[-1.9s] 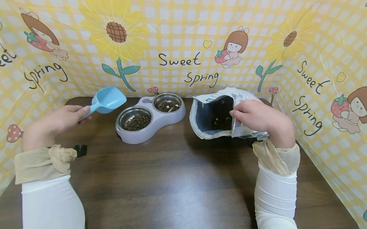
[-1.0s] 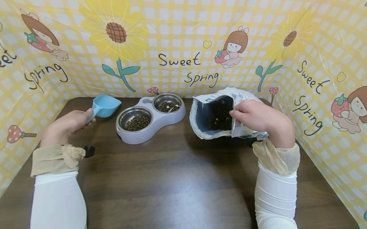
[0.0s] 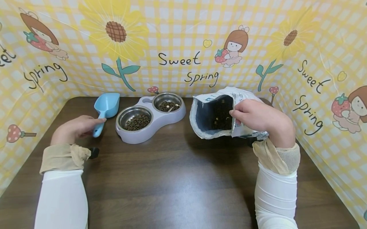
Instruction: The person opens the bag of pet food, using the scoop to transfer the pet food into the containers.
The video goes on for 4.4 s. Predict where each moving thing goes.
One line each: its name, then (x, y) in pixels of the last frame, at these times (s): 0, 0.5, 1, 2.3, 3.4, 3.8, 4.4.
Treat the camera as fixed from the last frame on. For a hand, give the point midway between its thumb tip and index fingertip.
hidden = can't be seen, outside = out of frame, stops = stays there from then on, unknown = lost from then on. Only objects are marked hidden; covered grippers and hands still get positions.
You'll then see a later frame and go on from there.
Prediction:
left hand: (98, 124) (99, 124) (94, 123) (188, 128) (192, 127) (191, 120) (185, 112)
right hand: (229, 118) (229, 118) (229, 118) (227, 119) (232, 114) (235, 108) (239, 102)

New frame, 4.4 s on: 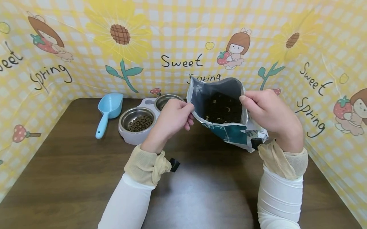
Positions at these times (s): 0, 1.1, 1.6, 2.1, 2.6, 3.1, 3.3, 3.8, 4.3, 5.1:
teal and white pet food bag: (228, 115) (238, 111) (239, 108) (239, 105) stops
left hand: (187, 113) (208, 96) (218, 97) (225, 98) (203, 84) (253, 81) (254, 84) (256, 86) (256, 85) (254, 84)
right hand: (242, 104) (258, 79) (249, 89) (255, 85) (255, 85) (258, 86) (264, 86) (269, 76) (258, 89) (260, 87)

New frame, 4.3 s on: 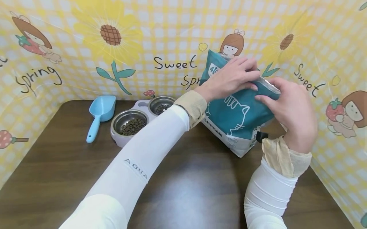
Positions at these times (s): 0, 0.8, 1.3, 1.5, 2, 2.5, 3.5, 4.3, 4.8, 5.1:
left hand: (251, 86) (248, 85) (251, 86) (252, 86) (244, 85) (237, 82) (221, 72) (214, 70) (206, 66) (206, 65)

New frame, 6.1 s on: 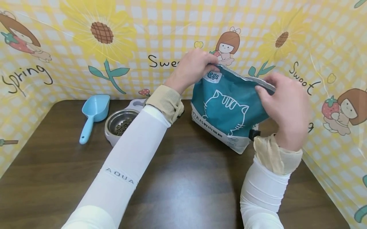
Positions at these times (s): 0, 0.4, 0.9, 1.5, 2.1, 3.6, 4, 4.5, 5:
teal and white pet food bag: (229, 106) (231, 106) (231, 106) (230, 106) (228, 106) (229, 103) (220, 93) (219, 89) (220, 89)
left hand: (213, 70) (220, 72) (222, 74) (221, 72) (220, 72) (208, 62) (201, 55) (194, 54) (191, 56)
right hand: (253, 83) (228, 77) (228, 74) (237, 80) (241, 80) (252, 77) (245, 62) (251, 67) (252, 67)

